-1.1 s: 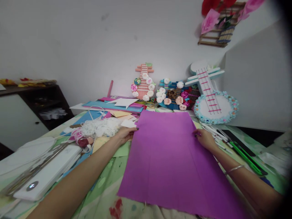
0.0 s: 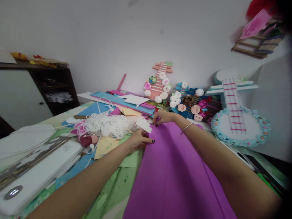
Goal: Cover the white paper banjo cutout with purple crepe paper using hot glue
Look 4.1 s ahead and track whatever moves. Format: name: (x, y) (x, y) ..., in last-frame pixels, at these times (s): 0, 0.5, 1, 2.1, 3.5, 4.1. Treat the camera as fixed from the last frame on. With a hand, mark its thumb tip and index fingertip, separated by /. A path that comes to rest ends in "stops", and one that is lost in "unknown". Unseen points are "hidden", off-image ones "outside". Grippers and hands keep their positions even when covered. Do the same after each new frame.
left hand: (156, 142)/(153, 134) (152, 143)/(151, 136) (151, 142)/(153, 138) (154, 136)/(153, 136) (151, 138)/(153, 136) (151, 138)/(153, 136)
right hand: (156, 125)/(154, 125) (156, 123)/(154, 124) (155, 124)/(152, 125) (157, 122)/(151, 121) (190, 158)/(183, 153) (190, 157)/(184, 151)

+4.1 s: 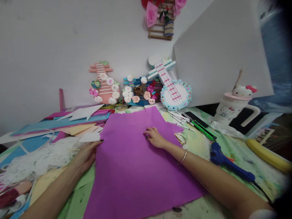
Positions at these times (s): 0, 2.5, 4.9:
purple crepe paper sheet: (137, 157) (141, 155) (148, 155)
white banjo cutout partly covered in purple: (90, 137) (78, 133) hidden
left hand: (104, 142)/(103, 140) (56, 135)/(53, 139) (113, 133)/(108, 139)
right hand: (148, 137)/(143, 135) (112, 121)/(109, 124) unknown

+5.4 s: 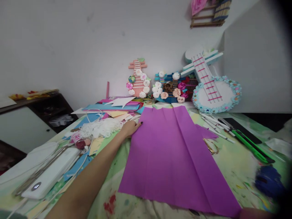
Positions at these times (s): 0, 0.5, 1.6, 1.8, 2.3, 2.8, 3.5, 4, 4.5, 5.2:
purple crepe paper sheet: (168, 153) (162, 151) stops
left hand: (142, 123)/(135, 131) (135, 122)/(133, 129) stops

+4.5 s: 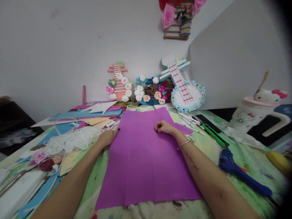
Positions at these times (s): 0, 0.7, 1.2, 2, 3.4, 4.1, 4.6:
right hand: (158, 132)/(156, 130) (154, 128)/(155, 129) stops

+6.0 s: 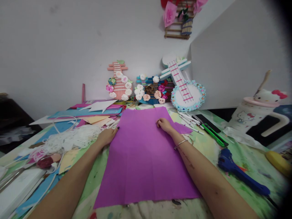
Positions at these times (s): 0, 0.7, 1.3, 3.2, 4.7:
purple crepe paper sheet: (146, 151) (146, 151) (146, 151) (156, 151) (148, 146)
left hand: (119, 128)/(114, 136) (118, 128)/(114, 135) (119, 127)/(114, 136) (81, 122)/(71, 125) unknown
right hand: (154, 122)/(155, 122) (154, 122)/(155, 122) (149, 125)/(150, 124) (166, 109)/(164, 104) (145, 122)/(143, 121)

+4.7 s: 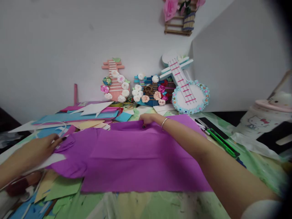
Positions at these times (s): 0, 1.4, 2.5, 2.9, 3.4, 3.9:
purple crepe paper sheet: (148, 155) (153, 154) (155, 152) (155, 149) stops
right hand: (144, 127)/(141, 126) (195, 129)/(194, 124) (196, 120)/(197, 117) (200, 120)/(200, 115) (202, 120)/(201, 114) (200, 118)/(200, 114)

